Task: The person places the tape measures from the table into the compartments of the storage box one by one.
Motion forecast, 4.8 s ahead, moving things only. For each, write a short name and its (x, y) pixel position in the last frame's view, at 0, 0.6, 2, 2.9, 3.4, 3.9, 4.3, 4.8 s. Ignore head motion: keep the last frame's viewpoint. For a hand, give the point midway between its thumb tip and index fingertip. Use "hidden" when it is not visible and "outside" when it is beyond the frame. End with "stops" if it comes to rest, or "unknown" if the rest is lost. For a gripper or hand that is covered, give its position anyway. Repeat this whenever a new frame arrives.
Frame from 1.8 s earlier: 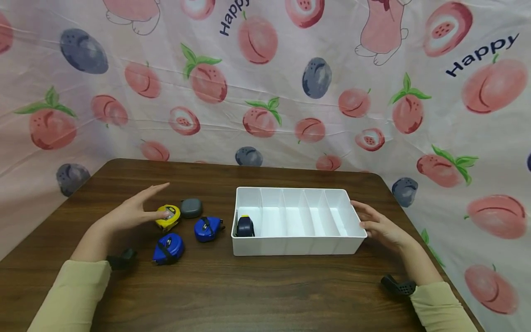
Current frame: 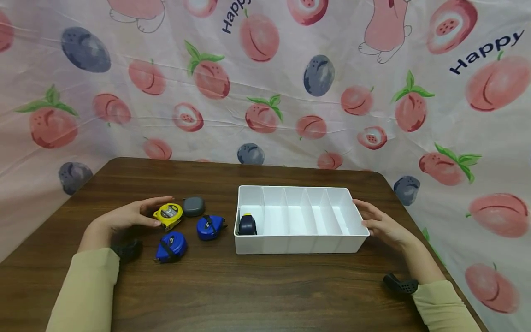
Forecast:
yellow tape measure: (170, 215) (170, 215) (166, 209) (166, 196) (169, 189) (175, 187) (178, 186) (185, 184)
left hand: (160, 210) (161, 212) (156, 207) (158, 194) (161, 188) (166, 186) (170, 187) (176, 185)

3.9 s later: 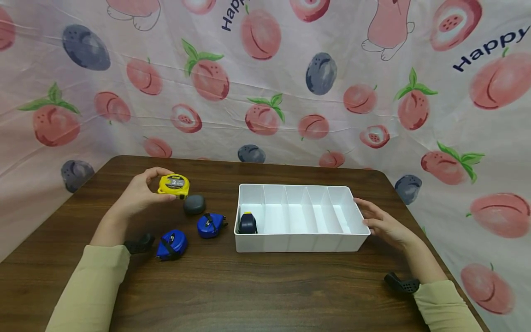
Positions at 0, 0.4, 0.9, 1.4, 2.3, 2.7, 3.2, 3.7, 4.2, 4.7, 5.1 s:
yellow tape measure: (175, 185) (179, 185) (185, 183) (191, 185) (202, 187) (208, 186) (219, 185) (229, 182) (241, 183) (255, 183) (262, 185)
left hand: (167, 185) (170, 185) (177, 183) (182, 186) (194, 187) (199, 187) (210, 186) (220, 183) (231, 183) (244, 183) (252, 184)

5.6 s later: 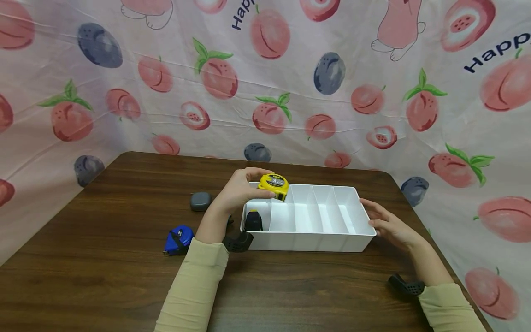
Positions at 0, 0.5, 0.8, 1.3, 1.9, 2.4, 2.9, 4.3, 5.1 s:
yellow tape measure: (275, 186) (279, 193) (281, 196) (282, 202) (282, 210) (282, 213) (282, 217) (282, 224) (282, 224)
left hand: (264, 184) (269, 191) (271, 195) (271, 200) (273, 207) (273, 212) (276, 215) (278, 206) (272, 199)

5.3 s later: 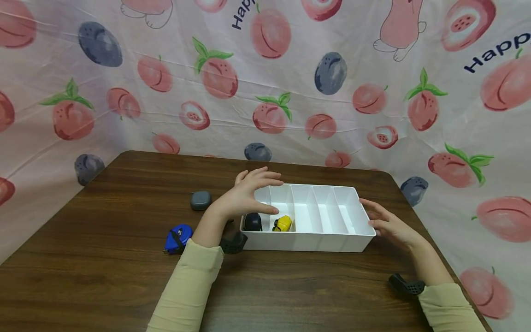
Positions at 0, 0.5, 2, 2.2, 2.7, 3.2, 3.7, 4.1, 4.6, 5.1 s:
left hand: (271, 197) (264, 193) (207, 189) unknown

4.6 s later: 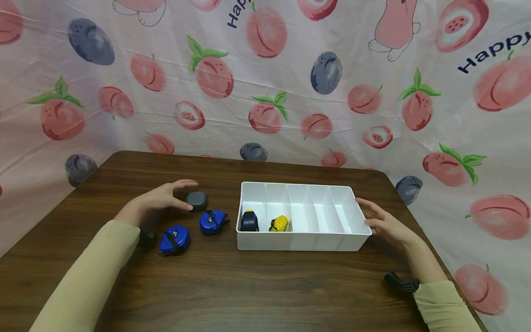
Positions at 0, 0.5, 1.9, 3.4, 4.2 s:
dark gray tape measure: (197, 200) (197, 200) (196, 201) (190, 185) (186, 186)
left hand: (187, 195) (190, 199) (190, 199) (184, 184) (183, 186)

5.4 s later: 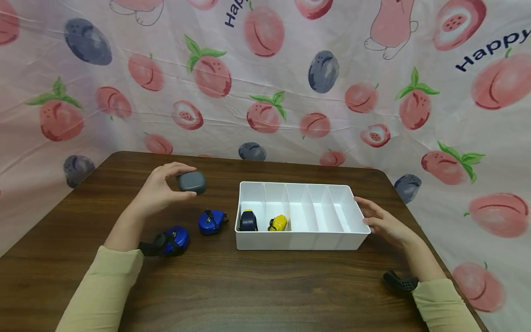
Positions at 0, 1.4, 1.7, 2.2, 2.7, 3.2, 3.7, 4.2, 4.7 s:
dark gray tape measure: (192, 183) (232, 176) (240, 177) (254, 175) (269, 178) (280, 184) (291, 191) (298, 199) (300, 206)
left hand: (189, 182) (226, 176) (235, 177) (248, 175) (262, 178) (274, 183) (285, 191) (292, 199) (294, 205)

